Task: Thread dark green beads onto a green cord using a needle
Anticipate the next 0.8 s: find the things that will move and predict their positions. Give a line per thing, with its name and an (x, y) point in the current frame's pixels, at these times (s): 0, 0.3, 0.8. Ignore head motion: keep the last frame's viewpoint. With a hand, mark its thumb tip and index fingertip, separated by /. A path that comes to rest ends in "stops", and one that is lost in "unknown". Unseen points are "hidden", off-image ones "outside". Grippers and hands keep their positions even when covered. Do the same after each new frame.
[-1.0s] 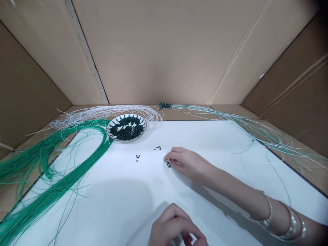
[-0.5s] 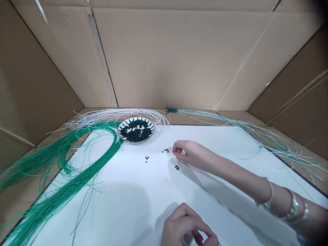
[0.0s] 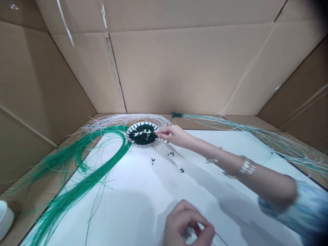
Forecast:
right hand: (157, 137)/(157, 139) (192, 211)/(193, 215) (222, 227)/(224, 242)

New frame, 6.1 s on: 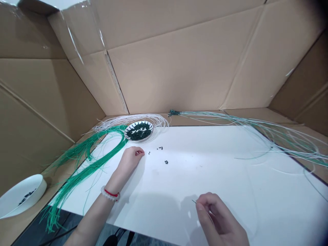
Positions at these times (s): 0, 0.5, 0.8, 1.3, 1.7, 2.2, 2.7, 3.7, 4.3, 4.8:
thin pale green cord: hidden (309, 186) (294, 202) (234, 194) (222, 190) (217, 188) (217, 189) (231, 199) (249, 210) (272, 222)
dark green bead: hidden hidden (151, 168) (152, 180) (147, 182) (145, 183) (145, 185) (151, 187) (157, 190) (163, 190)
left hand: (146, 153)/(145, 150) (144, 155)/(143, 158) (150, 168)/(152, 171) (151, 178)/(154, 182) (149, 180)/(149, 184) (147, 183)/(148, 186) (147, 184)/(148, 187) (152, 186)/(152, 190) (158, 191)/(160, 193) (163, 190)/(164, 194)

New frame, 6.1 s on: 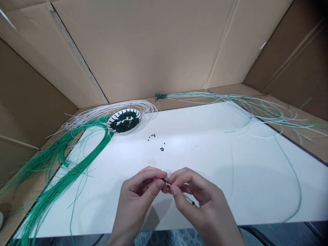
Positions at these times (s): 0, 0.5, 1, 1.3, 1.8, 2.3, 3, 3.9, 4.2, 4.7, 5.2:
thin pale green cord: (300, 195) (296, 193) (292, 191) (294, 193) (299, 192) (296, 188) (309, 195) (300, 191) (297, 193) (294, 192) (297, 193)
dark green bead: (193, 203) (192, 205) (190, 204) (191, 204) hidden hidden hidden hidden (184, 197) (183, 199) (185, 203)
dark green bead: (164, 180) (162, 181) (162, 182) (164, 182) (168, 185) (169, 184) (169, 183) (179, 192) (183, 196) (181, 198) (183, 202)
left hand: (165, 179)/(167, 178) (167, 180)/(166, 180) (168, 181)/(166, 181) (170, 182)/(169, 182) (172, 184)/(172, 184) (171, 184)/(170, 182) (165, 182)/(169, 184) (166, 182)/(166, 180) (163, 186)/(167, 183) (166, 187)/(168, 182) (168, 188)/(164, 192)
right hand: (169, 188)/(175, 195) (169, 190)/(173, 197) (167, 189)/(172, 196) (167, 189)/(173, 195) (167, 188)/(174, 196) (170, 180)/(171, 196) (171, 183)/(173, 195) (172, 184)/(175, 197) (168, 189)/(172, 203) (167, 194)/(170, 204) (170, 198)/(173, 206)

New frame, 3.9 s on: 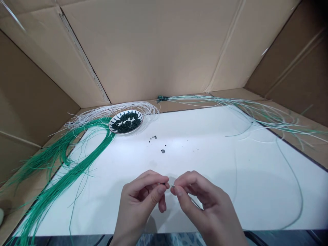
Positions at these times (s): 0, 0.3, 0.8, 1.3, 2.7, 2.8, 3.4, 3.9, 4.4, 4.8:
thin pale green cord: (302, 197) (299, 199) (297, 197) (299, 199) (300, 199) (301, 199) (304, 202) (306, 204) (304, 202) (309, 205)
dark green bead: hidden (186, 200) (185, 202) (187, 206) (187, 208) (187, 209) (185, 209) (185, 212) (185, 210) (184, 213)
dark green bead: (181, 195) (185, 198) (183, 200) (185, 205) (186, 207) (186, 207) (184, 207) (183, 210) (183, 208) (183, 212)
dark green bead: hidden hidden (165, 188) (167, 192) (167, 194) (167, 193) (165, 195) (165, 200) (165, 201) (165, 203)
left hand: (168, 184)/(168, 182) (165, 188)/(169, 185) (169, 189)/(170, 184) (170, 190)/(166, 194) (169, 193)/(164, 196) (169, 193)/(164, 195) (166, 196)/(164, 200) (164, 198)/(162, 200) (165, 199)/(160, 193) (165, 202)/(159, 194)
right hand: (174, 187)/(177, 200) (170, 191)/(174, 205) (169, 196)/(172, 206) (172, 200)/(175, 209) (172, 200)/(179, 208) (172, 201)/(179, 209) (169, 201)/(175, 210) (168, 203)/(173, 213) (169, 204)/(174, 210) (169, 208)/(174, 212)

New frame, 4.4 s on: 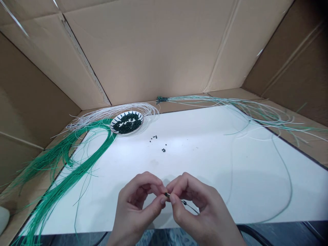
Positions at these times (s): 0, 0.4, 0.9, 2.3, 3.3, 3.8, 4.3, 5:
thin pale green cord: (292, 189) (296, 192) outside hidden (262, 181) (277, 191) (294, 197) hidden
dark green bead: (166, 195) (166, 197) (169, 224) hidden (170, 182) hidden hidden (155, 198)
left hand: (166, 193)/(161, 187) (167, 195)/(160, 189) (172, 230)/(164, 212) unknown

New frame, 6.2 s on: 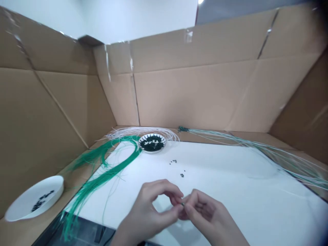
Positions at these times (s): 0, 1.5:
left hand: (180, 209)/(184, 205) (187, 207)/(191, 203)
right hand: (181, 200)/(191, 216) (188, 205)/(190, 214)

